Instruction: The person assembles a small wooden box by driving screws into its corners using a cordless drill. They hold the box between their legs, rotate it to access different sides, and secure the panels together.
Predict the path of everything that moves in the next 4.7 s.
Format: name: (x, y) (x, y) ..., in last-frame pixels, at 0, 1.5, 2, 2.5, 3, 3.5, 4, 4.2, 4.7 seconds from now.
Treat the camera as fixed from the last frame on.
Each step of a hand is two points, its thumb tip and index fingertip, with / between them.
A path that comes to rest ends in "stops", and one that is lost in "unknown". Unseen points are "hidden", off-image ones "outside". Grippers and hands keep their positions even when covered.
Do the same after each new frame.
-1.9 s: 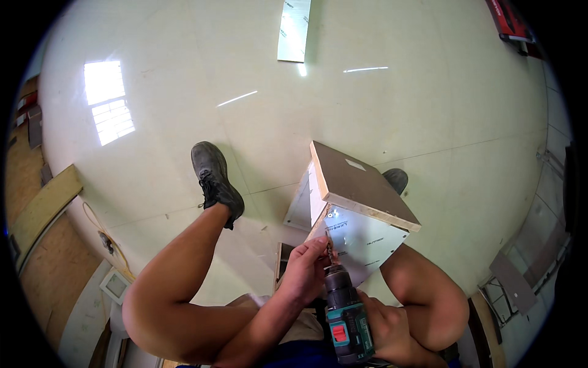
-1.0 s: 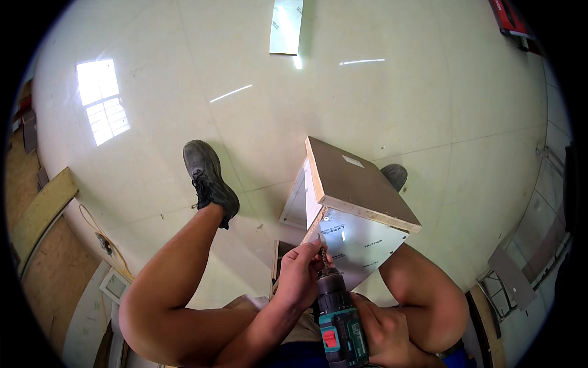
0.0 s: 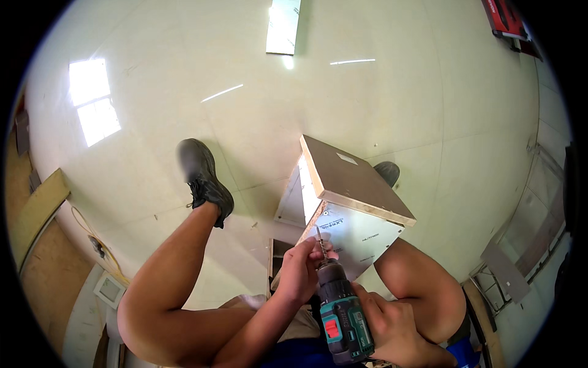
wooden box with white and brown panels: (342, 207) (327, 209) (325, 209) (323, 212) (322, 214) (322, 216) (318, 215) (315, 215) (310, 225)
teal cordless drill: (343, 315) (356, 307) (355, 303) (355, 298) (354, 293) (346, 291) (348, 287) (346, 284) (407, 297)
small screw: (318, 231) (337, 227) (338, 225) (337, 222) (334, 220) (334, 217) (333, 212) (328, 211) hidden
left hand: (311, 241)/(318, 250) (333, 245)/(315, 238) (334, 245)/(315, 240) (331, 243)/(313, 239) (333, 243)/(312, 239) (324, 242)/(309, 239) (325, 241)/(311, 238) (324, 241)/(310, 237) (321, 236)/(312, 216)
right hand: (343, 332)/(354, 286) (335, 330)/(351, 292) (339, 326)/(353, 291) (343, 320)/(352, 284) (338, 316)/(346, 283) (339, 316)/(347, 275) (334, 311)/(343, 275) (335, 307)/(342, 283) (383, 319)/(386, 297)

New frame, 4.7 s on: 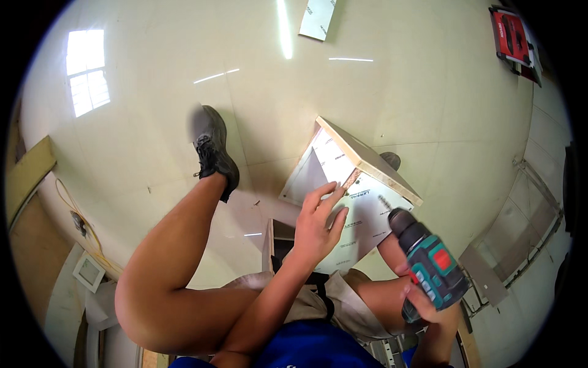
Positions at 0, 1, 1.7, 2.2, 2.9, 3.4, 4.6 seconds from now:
wooden box with white and brown panels: (349, 191) (418, 206) (425, 225) (515, 283) (477, 259) (416, 178) (445, 216)
teal cordless drill: (430, 262) (458, 262) (479, 272) (481, 277) (461, 229) (416, 126) (432, 137)
left hand: (343, 210)/(338, 189) (289, 166)/(288, 168) (331, 135)/(330, 152) (354, 180)/(350, 146) (306, 173)/(297, 130) (236, 114)/(268, 116) (320, 160)/(325, 148)
right hand: (408, 285)/(412, 264) (460, 266)/(456, 241) (469, 285)/(475, 248) (460, 288)/(470, 273) (448, 252)/(454, 232) (417, 139)/(427, 120) (388, 153)/(380, 145)

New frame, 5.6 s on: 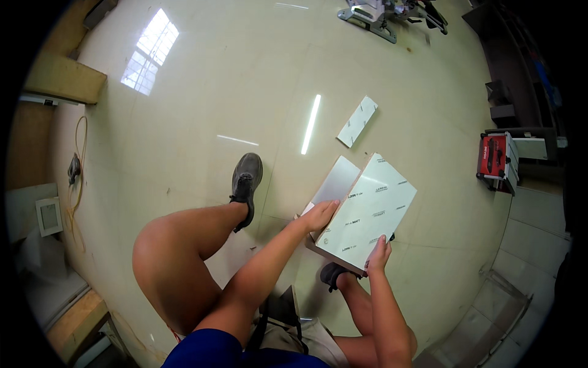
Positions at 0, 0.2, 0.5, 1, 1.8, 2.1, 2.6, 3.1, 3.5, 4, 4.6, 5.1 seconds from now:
wooden box with white and brown panels: (360, 213) (362, 213) (364, 213) (357, 212) (350, 204) (355, 210) (350, 203) (347, 207) (353, 208) (358, 206) stops
teal cordless drill: (402, 221) (402, 221) (402, 221) (402, 221) (402, 221) (402, 221) (402, 221) (412, 214) (412, 209) (448, 258) hidden hidden
small screw: hidden hidden hidden hidden (251, 247) hidden hidden hidden hidden hidden hidden outside
left hand: (337, 200)/(340, 211) (339, 200)/(343, 213) (340, 200)/(345, 214) (339, 207)/(334, 214) (328, 194)/(323, 201) (329, 205)/(326, 207) (328, 204)/(327, 206) (314, 202)/(310, 203) (320, 201)/(317, 202) (351, 228)/(356, 222) outside/(399, 355) outside
right hand: (384, 235)/(378, 231) (385, 236)/(379, 232) (386, 236)/(380, 232) (376, 234)/(377, 229) (256, 266)/(257, 270) (246, 239)/(247, 242) (303, 276)/(306, 279) (372, 226)/(372, 226) (370, 225)/(372, 226) (394, 251)/(396, 251) outside outside

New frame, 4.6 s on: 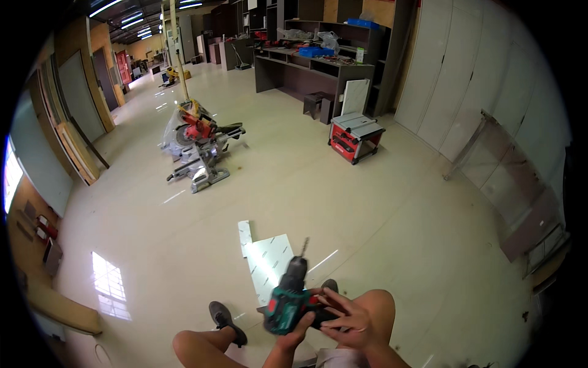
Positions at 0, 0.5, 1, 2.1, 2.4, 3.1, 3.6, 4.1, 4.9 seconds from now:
wooden box with white and brown panels: (270, 265) (270, 265) (270, 265) (270, 265) (270, 265) (270, 265) (278, 274) (263, 271) (261, 274)
teal cordless drill: (291, 302) outside outside hidden hidden (216, 282) (247, 279) (289, 304) (251, 293)
small screw: hidden (318, 331) (322, 345) (315, 324) (294, 282) (264, 292) (271, 293) (294, 309) (263, 299)
left hand: (315, 315)/(315, 295) outside/(299, 362) outside/(295, 367) outside/(306, 366) outside/(292, 355) (252, 289)/(260, 289) (270, 292)/(281, 299) (261, 286)/(275, 289) (266, 283)/(273, 290)
right hand: (326, 326)/(328, 322) (328, 323)/(318, 330) (335, 339)/(323, 348) outside/(303, 362) outside (310, 322)/(305, 318) (315, 323)/(306, 318) (338, 339)/(337, 335) (301, 323)/(297, 316)

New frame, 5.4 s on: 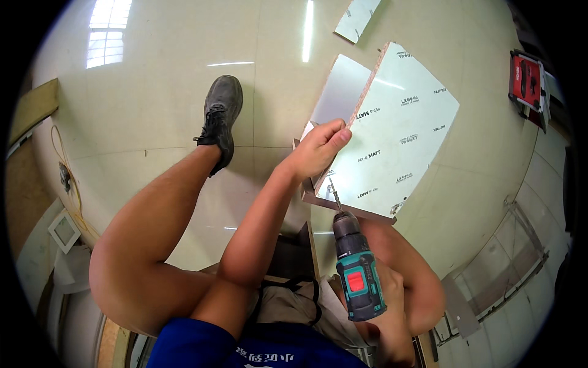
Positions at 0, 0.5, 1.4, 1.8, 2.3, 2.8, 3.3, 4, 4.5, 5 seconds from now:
wooden box with white and brown panels: (382, 133) (386, 134) (389, 125) (391, 121) (377, 132) stops
teal cordless drill: (356, 270) (349, 274) (356, 197) (355, 190) (392, 216) (430, 272) (355, 345) (341, 333) (335, 324) (316, 278)
small screw: (332, 184) hidden hidden hidden hidden hidden (457, 263) (456, 299) (449, 251) (332, 188)
left hand: (350, 130)/(338, 144) (331, 120)/(331, 144) (333, 125)/(332, 145) (334, 127)/(317, 138) (334, 150)/(322, 149) (304, 168)/(310, 163) (508, 234)/(495, 194) (478, 305)/(468, 268) (457, 272)/(440, 229) (330, 188)/(335, 197)
right hand: (345, 288)/(359, 257) (339, 298)/(356, 259) (363, 227)/(384, 200) (361, 222)/(383, 195) (380, 253)/(419, 223) (408, 294)/(454, 268) (373, 328)/(407, 321) (354, 322)/(385, 313) (355, 312)/(381, 306) (334, 286)/(346, 265)

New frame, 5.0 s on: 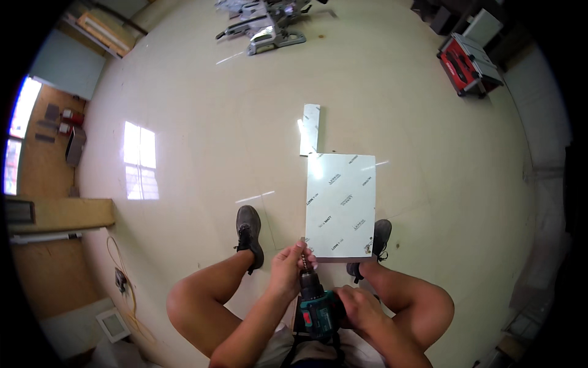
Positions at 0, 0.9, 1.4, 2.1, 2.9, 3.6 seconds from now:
teal cordless drill: (318, 308) (330, 301) (328, 304) (324, 293) (330, 279) (356, 281)
small screw: (302, 243) (317, 252) (315, 253) (314, 251) (307, 243) (326, 247)
left hand: (300, 243)/(307, 248) (317, 253)/(325, 257) (314, 255)/(321, 258) (313, 252)/(321, 256) (293, 223)/(293, 216) (319, 244)/(336, 236)
right hand: (337, 314)/(336, 293) (337, 317)/(344, 288) (335, 319)/(345, 294) (326, 313)/(338, 272) (326, 303)/(328, 273) (350, 305)/(346, 289)

